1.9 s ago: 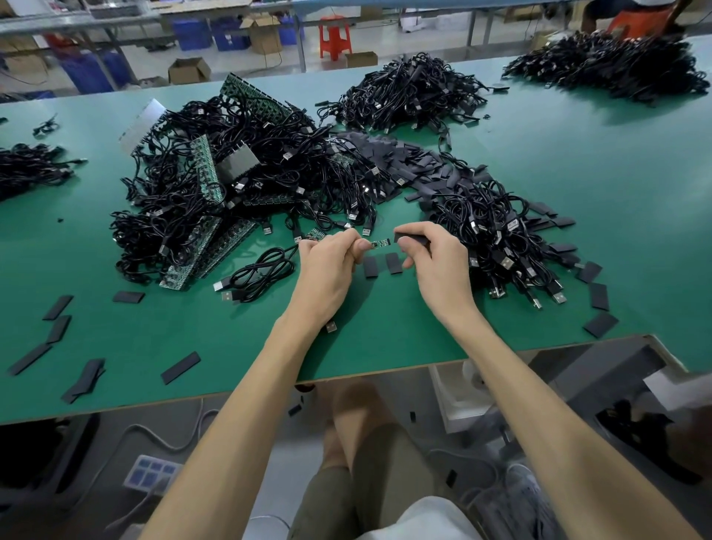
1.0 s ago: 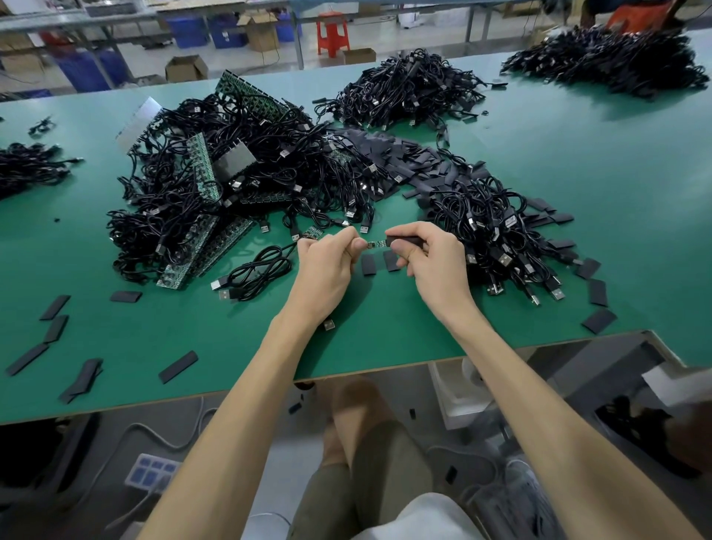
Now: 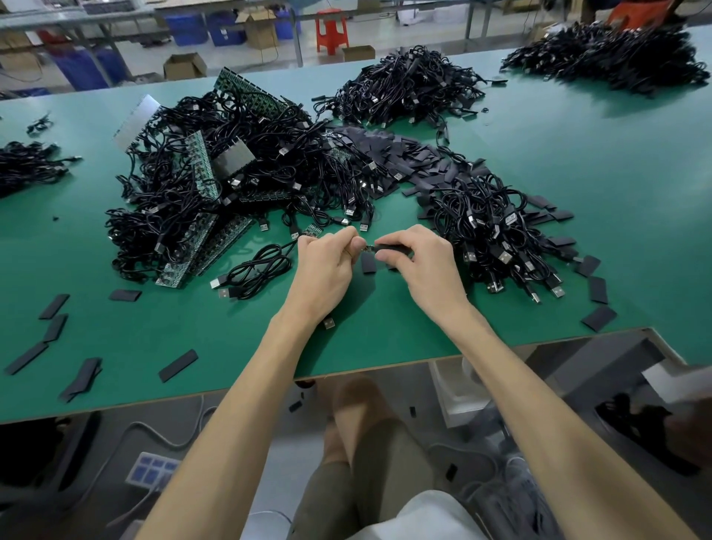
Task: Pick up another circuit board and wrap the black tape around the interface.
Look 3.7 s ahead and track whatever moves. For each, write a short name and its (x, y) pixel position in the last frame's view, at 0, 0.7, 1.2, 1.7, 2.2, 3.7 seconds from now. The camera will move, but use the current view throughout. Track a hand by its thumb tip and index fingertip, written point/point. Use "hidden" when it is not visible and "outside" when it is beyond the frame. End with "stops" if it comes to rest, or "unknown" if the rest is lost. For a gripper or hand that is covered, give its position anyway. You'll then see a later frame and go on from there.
left hand: (349, 231)/(344, 258) (369, 241)/(371, 255) (369, 242)/(370, 251) (366, 247)/(376, 252) (369, 249)/(372, 250) (353, 250)/(361, 252)

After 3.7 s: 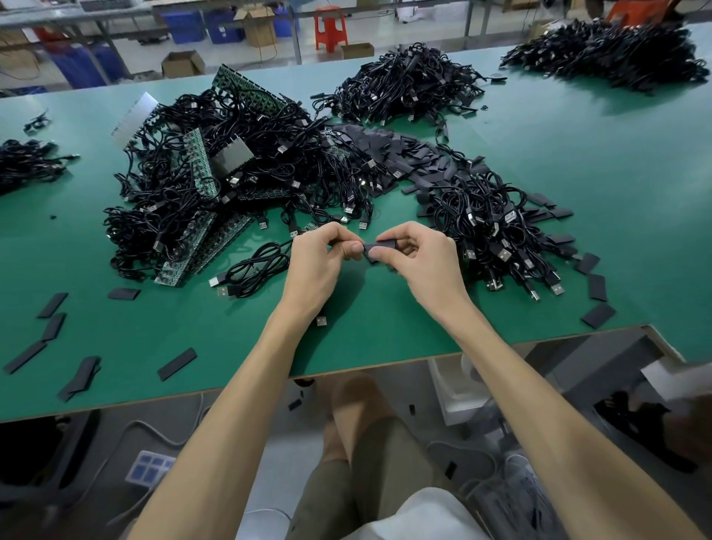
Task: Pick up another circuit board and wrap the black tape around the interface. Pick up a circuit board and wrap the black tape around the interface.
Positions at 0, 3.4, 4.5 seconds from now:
black USB cable with small circuit board: (358, 246) (479, 216) hidden
coiled black USB cable with small circuit board: (254, 263) (254, 263) (240, 272)
left hand: (351, 247)/(359, 249) (497, 229)/(474, 209) (311, 243)/(307, 241)
right hand: (371, 252)/(378, 241) (369, 267)/(368, 243) (371, 257)/(374, 252)

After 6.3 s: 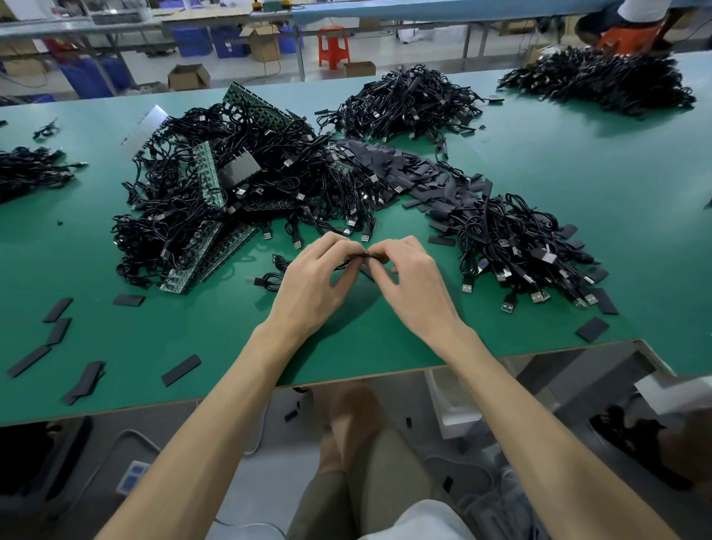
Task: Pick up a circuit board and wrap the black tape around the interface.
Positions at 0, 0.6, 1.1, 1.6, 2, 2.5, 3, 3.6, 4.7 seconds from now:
coiled black USB cable with small circuit board: (284, 267) (284, 266) (288, 266) (295, 242) (286, 233) (341, 261) (350, 262) (359, 256) (362, 262)
coiled black USB cable with small circuit board: (274, 283) (274, 283) (274, 283) (318, 279) (305, 290) (290, 274) stops
flat black tape sleeve: (369, 271) (372, 268) (381, 270) (373, 265) (376, 263) (379, 261) stops
left hand: (357, 258)/(358, 251) (357, 263)/(357, 259) (356, 262)/(349, 265) (305, 222)/(309, 215) (302, 211)/(305, 209) (362, 254)/(365, 255) (368, 262)/(363, 263) (357, 256)/(359, 253) (348, 266)/(363, 259)
right hand: (370, 261)/(368, 254) (373, 264)/(378, 265) (372, 265)/(383, 271) (358, 283)/(370, 257) (378, 267)/(376, 256) (394, 250)/(395, 257) (389, 259)/(378, 252) (381, 260)/(383, 253) (382, 263)/(384, 256)

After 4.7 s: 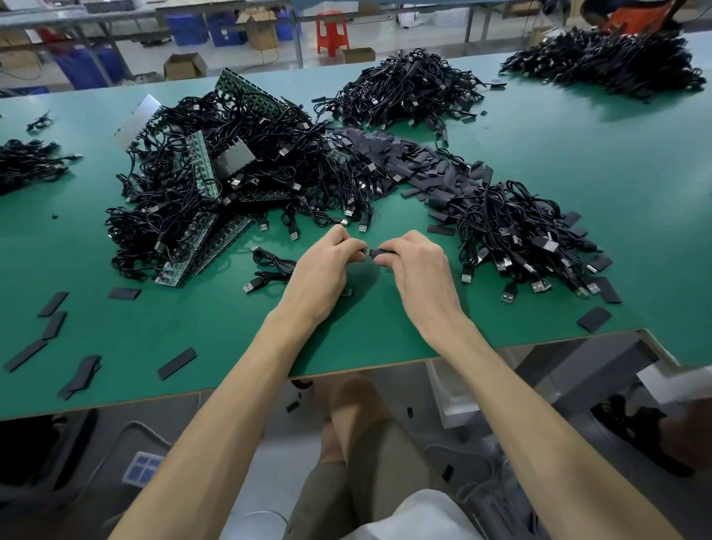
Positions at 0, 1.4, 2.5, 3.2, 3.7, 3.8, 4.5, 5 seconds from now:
left hand: (344, 257)/(361, 250) (349, 255)/(368, 247) (356, 251)/(358, 249) (352, 253)/(363, 251) (357, 251)/(367, 248) (352, 252)/(366, 249) (360, 246)/(362, 244) (354, 248)/(360, 251)

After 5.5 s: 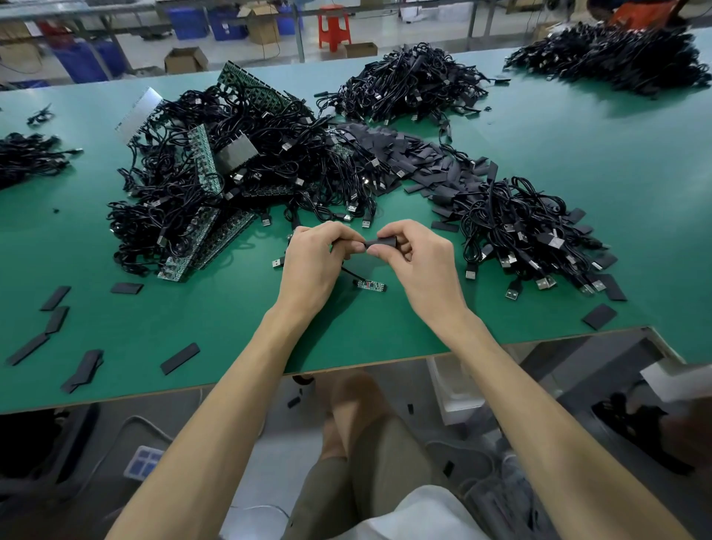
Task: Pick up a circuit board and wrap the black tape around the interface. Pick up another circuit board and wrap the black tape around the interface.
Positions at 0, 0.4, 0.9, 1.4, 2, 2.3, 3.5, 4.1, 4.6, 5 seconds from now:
coiled black USB cable with small circuit board: (349, 244) (351, 246) (350, 244) (353, 249) (367, 233) (361, 237) (370, 233) (469, 178) (517, 212) (517, 212)
coiled black USB cable with small circuit board: (350, 274) (350, 274) (350, 274) (350, 274) hidden hidden hidden hidden (341, 206) (333, 237)
flat black tape sleeve: (383, 242) (382, 247) (377, 249) (399, 235) (418, 228) hidden hidden hidden hidden hidden
left hand: (353, 241)/(363, 242) (346, 245)/(362, 246) (350, 244)/(360, 245) (365, 249)/(365, 240) (348, 240)/(349, 215) (355, 243)/(354, 232) (359, 237)/(362, 227) (471, 156)/(468, 171) (337, 214)/(339, 198) (317, 246)/(318, 238)
right hand: (372, 248)/(380, 238) (372, 252)/(379, 243) (383, 236)/(376, 246) (413, 221)/(401, 227) (436, 219)/(420, 222) (385, 235)/(382, 240) (401, 215)/(421, 202) (376, 254)/(382, 251) (390, 252)/(402, 230) (398, 252)/(401, 239)

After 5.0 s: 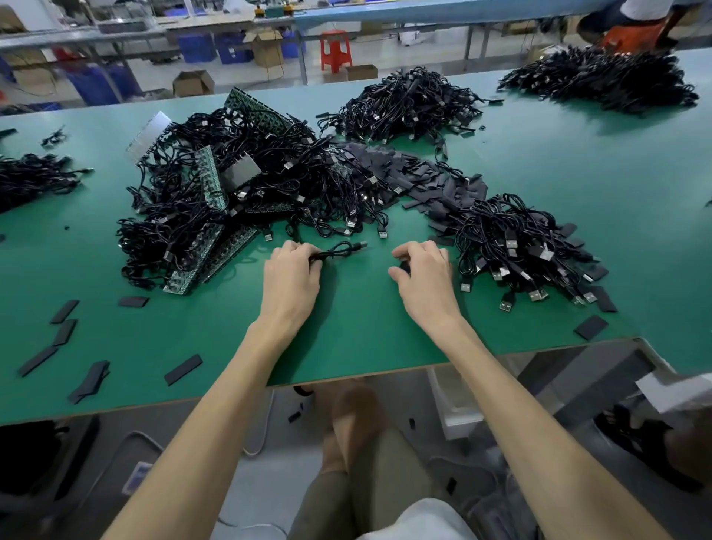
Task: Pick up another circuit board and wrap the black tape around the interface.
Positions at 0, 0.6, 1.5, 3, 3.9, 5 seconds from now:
coiled black USB cable with small circuit board: (330, 252) (338, 253) (346, 286) (354, 265) stops
flat black tape sleeve: (405, 266) (394, 262) hidden (407, 247) (391, 260) (391, 261)
left hand: (316, 260)/(318, 252) (334, 257)/(324, 239) (359, 295)/(351, 290) (360, 269)/(355, 271) (349, 257)/(339, 277) (346, 258)/(332, 278)
right hand: (394, 265)/(397, 253) (412, 249)/(400, 243) (390, 260)/(390, 260) (391, 247)/(388, 237) (377, 260)/(373, 255) (380, 263)/(372, 255)

